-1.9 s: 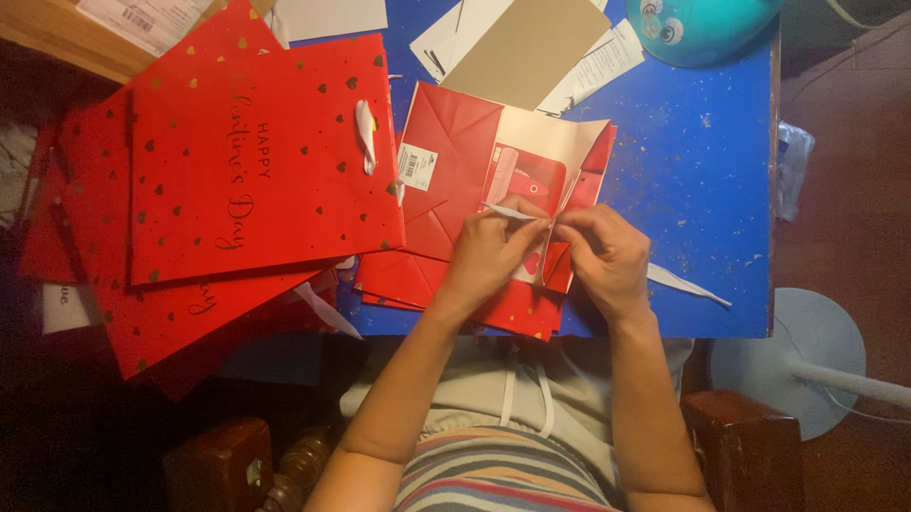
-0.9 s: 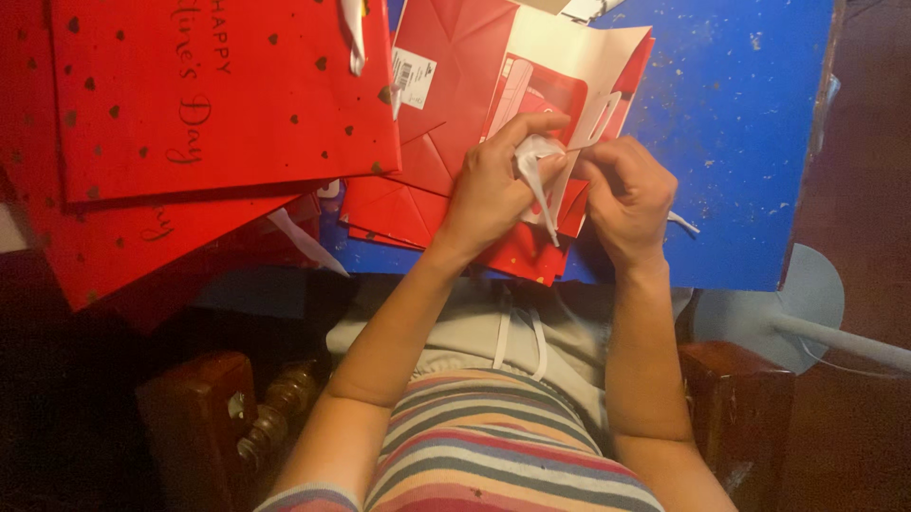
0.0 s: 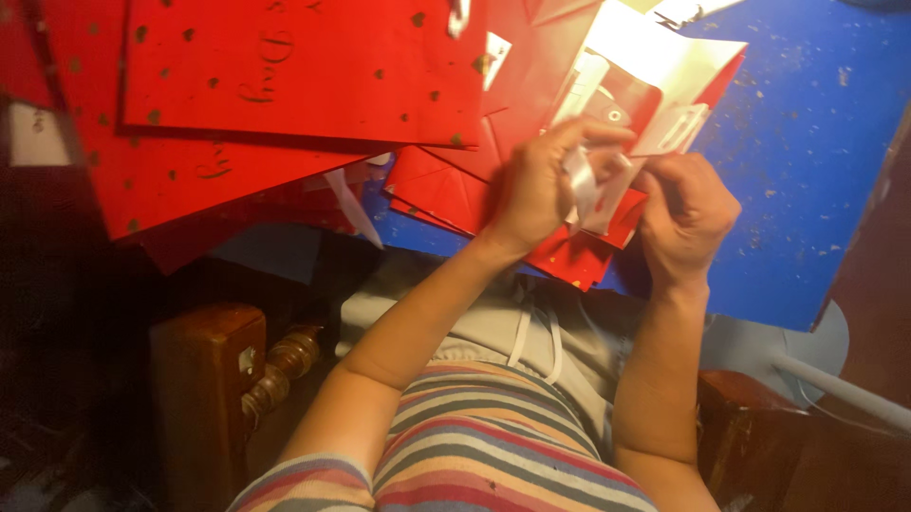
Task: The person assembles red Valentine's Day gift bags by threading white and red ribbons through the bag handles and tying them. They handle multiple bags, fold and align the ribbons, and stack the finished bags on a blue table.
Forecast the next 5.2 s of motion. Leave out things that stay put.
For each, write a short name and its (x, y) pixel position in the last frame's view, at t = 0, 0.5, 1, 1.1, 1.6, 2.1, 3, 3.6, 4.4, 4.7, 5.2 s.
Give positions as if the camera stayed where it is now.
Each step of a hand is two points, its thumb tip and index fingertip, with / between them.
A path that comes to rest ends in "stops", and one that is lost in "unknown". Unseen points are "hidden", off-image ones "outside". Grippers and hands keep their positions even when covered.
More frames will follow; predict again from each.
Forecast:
cream and red gift bag with camera print: (591, 107) (572, 114) (556, 136) (557, 134) (550, 132) (554, 127) (542, 110) (540, 117) (537, 108) (537, 109) (539, 115)
white ribbon: (581, 171) (554, 182) (560, 213) (556, 213) (539, 185) (506, 180) (616, 236) (696, 317) (593, 186) (589, 197) (562, 214)
left hand: (610, 162)/(622, 133) (610, 174)/(613, 129) (604, 190)/(615, 170) (603, 189)/(612, 169) (583, 182)/(591, 178) (556, 162)/(561, 163) (594, 241)/(589, 224) (553, 430)/(544, 353) (619, 146)/(632, 119) (621, 150)/(638, 130) (624, 119)/(625, 100)
right hand: (646, 175)/(648, 173) (627, 188)/(628, 179) (611, 202)/(617, 197) (613, 199)/(621, 197) (623, 222)/(631, 198) (632, 210)/(635, 199) (635, 189)/(646, 163) (632, 191)/(644, 162) (638, 188)/(660, 142) (636, 191)/(655, 149) (633, 194)/(649, 156)

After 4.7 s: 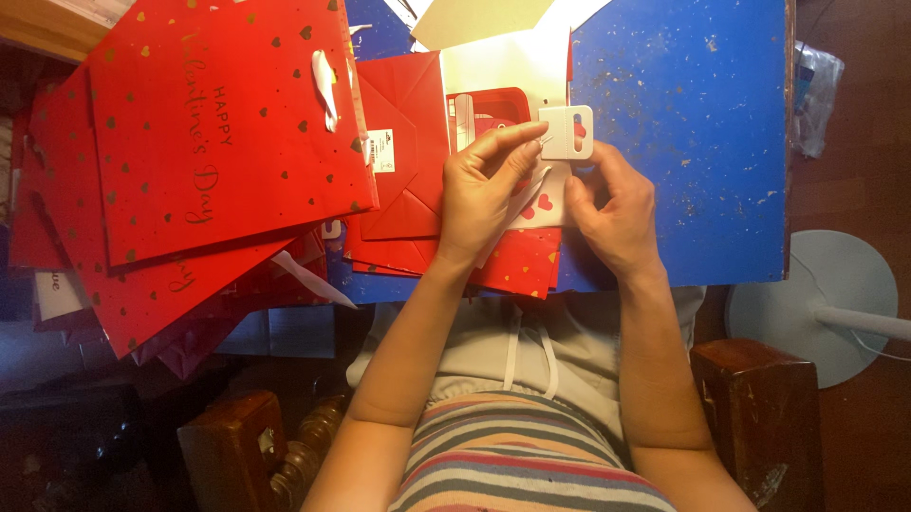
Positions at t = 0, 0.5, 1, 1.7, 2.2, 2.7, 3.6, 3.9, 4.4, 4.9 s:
cream and red gift bag with camera print: (461, 137) (461, 141) (461, 146) (457, 155) (455, 155) (457, 153) stops
white ribbon: (524, 196) (506, 218) (493, 227) (491, 232) (494, 232) (495, 228) (521, 168) (592, 98) (615, 79) (665, 68)
left hand: (534, 149)/(545, 127) (529, 123)/(525, 107) (529, 114)/(512, 91) (518, 114)/(516, 91) (519, 114)/(513, 91) (527, 115)/(513, 86) (522, 105)/(529, 84) (526, 113)/(521, 84) (529, 111)/(529, 87) (576, 171)/(554, 82)
right hand: (572, 180)/(574, 139) (570, 183)/(571, 146) (565, 189)/(561, 172) (560, 126)/(545, 100) (554, 130)/(541, 105) (548, 119)/(545, 109) (553, 98)/(547, 90) (628, 90)/(619, 90) (687, 78)/(684, 76) (748, 85)/(742, 78)

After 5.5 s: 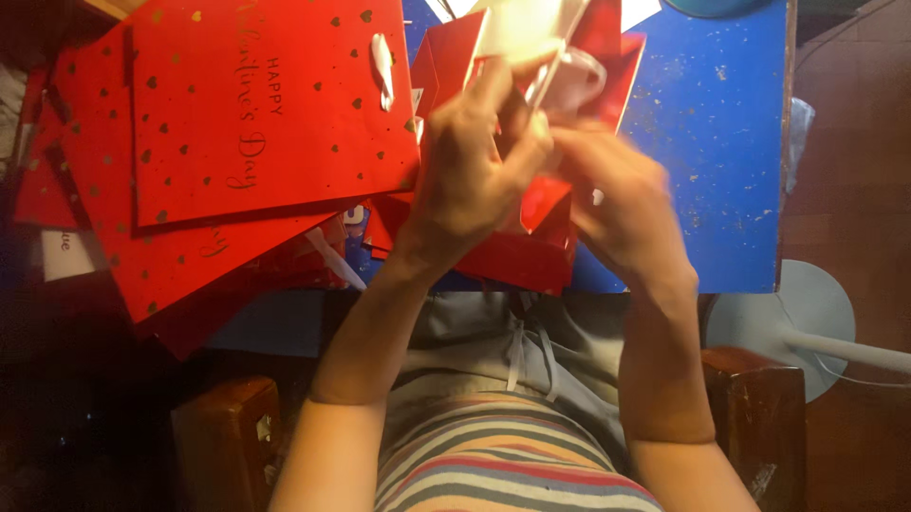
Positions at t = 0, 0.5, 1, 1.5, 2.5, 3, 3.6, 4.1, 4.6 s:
cream and red gift bag with camera print: (515, 114) (525, 108) (514, 118) (507, 138) (473, 162) (493, 144) (494, 148) (692, 219) (520, 228)
red ribbon: hidden hidden hidden hidden hidden (552, 326) (686, 93) (693, 105) (661, 154)
left hand: (544, 113)/(553, 40) (594, 143)/(602, 99) (570, 171)/(572, 137) (586, 195)/(584, 159) (562, 216)/(564, 188) (567, 206)/(558, 182) (538, 269)/(541, 230) (604, 229)/(599, 202) (649, 118)/(641, 95)
right hand: (567, 169)/(558, 142) (493, 288)/(481, 279) (500, 354)/(495, 349) (519, 244)/(517, 222) (524, 281)/(524, 269) (623, 358)/(585, 338) (709, 113)/(713, 96) (715, 129)/(731, 107) (676, 179)/(680, 172)

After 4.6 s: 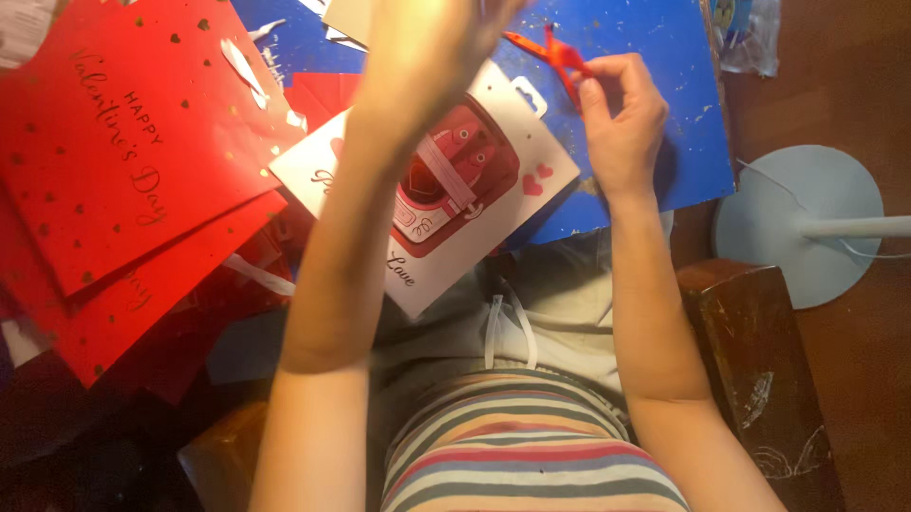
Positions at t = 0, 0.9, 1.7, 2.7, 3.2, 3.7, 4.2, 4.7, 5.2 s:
cream and red gift bag with camera print: (434, 174) (439, 143) (411, 151) (402, 133) stops
red ribbon: (561, 60) (523, 89) (576, 89) (604, 76) (593, 77) (587, 79) stops
left hand: (517, 25)/(503, 4) (502, 234)/(506, 159) (505, 208)/(488, 152) (522, 169)/(483, 98) (485, 153)/(482, 151) (486, 155)/(475, 161) (480, 165)/(469, 168) (481, 165)/(471, 166) (487, 163)/(482, 160)
right hand: (586, 81)/(586, 73) (548, 98)/(557, 104) (585, 105)/(585, 94) (532, 103)/(535, 91) (504, 141)/(502, 135) (507, 153)/(511, 149) (499, 159)/(506, 153) (504, 163)/(514, 159) (503, 165)/(505, 159)

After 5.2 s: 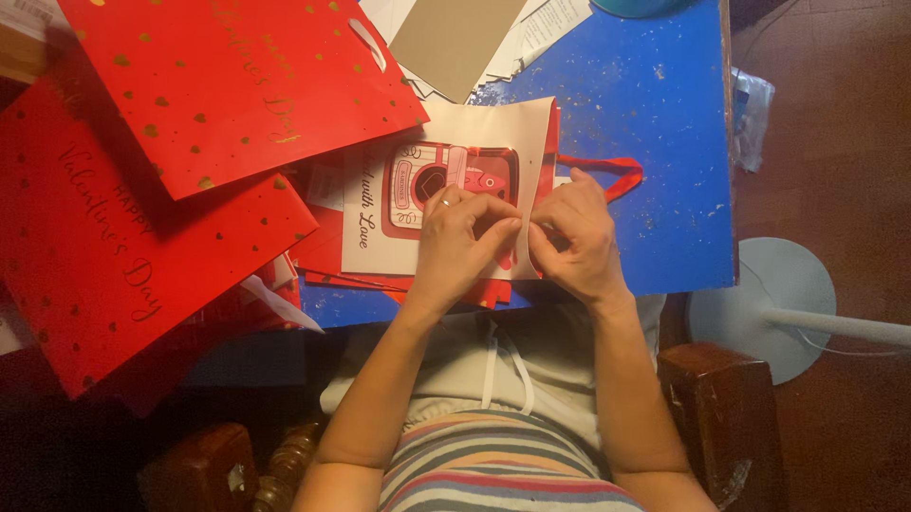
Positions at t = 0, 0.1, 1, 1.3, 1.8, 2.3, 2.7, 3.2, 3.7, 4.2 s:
red ribbon: (623, 174) (623, 176) (578, 162) (494, 200) (480, 188) (466, 178) (458, 180) (438, 192) (387, 213) (405, 207)
left hand: (518, 224)/(512, 219) (512, 221)/(507, 217) (498, 207)/(499, 203) (508, 224)/(502, 203) (502, 214)/(491, 202) (515, 225)/(508, 207) (479, 204)/(486, 189) (434, 210)/(442, 206) (371, 264)/(388, 260) (375, 228)/(394, 231)
right hand: (530, 227)/(534, 222) (528, 227)/(532, 222) (534, 231)/(537, 220) (534, 231)/(538, 219) (535, 231)/(538, 221) (534, 229)/(536, 220) (535, 228)/(538, 219) (531, 231)/(536, 222) (533, 248)/(541, 224) (562, 193)/(546, 177)

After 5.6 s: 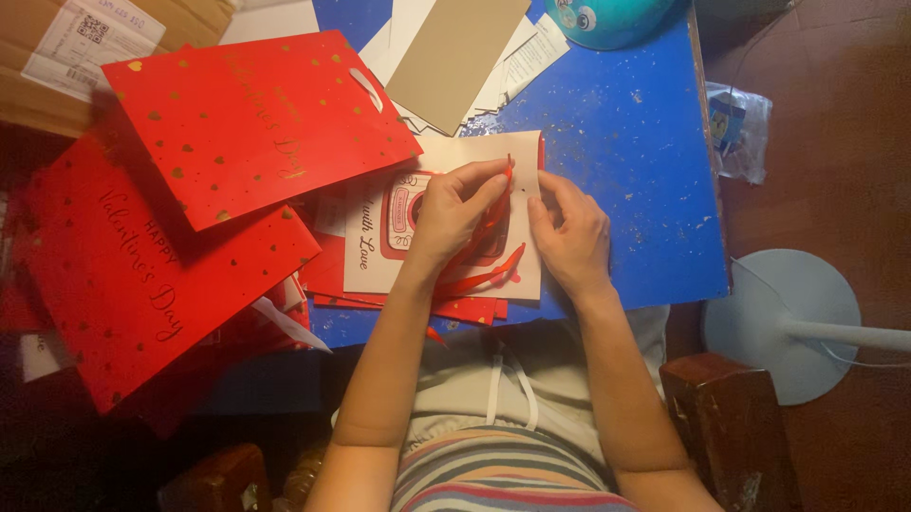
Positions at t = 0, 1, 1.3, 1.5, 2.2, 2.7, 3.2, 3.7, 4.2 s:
red ribbon: (463, 282) (476, 280) (476, 281) (477, 282) (457, 293) (465, 279) (485, 252) (490, 242) (489, 216)
left hand: (501, 184)/(510, 166) (515, 194)/(504, 206) (514, 198)/(504, 208) (512, 200)/(507, 205) (518, 192)/(515, 207) (524, 183)/(510, 205) (520, 179)/(512, 200) (515, 185)/(512, 186) (506, 169)/(512, 152)
right hand: (532, 201)/(538, 175) (531, 201)/(532, 174) (529, 203)/(529, 177) (525, 202)/(533, 177) (546, 201)/(531, 185) (539, 189)/(541, 186) (555, 191)/(556, 167) (577, 183)/(598, 168) (545, 201)/(547, 189)

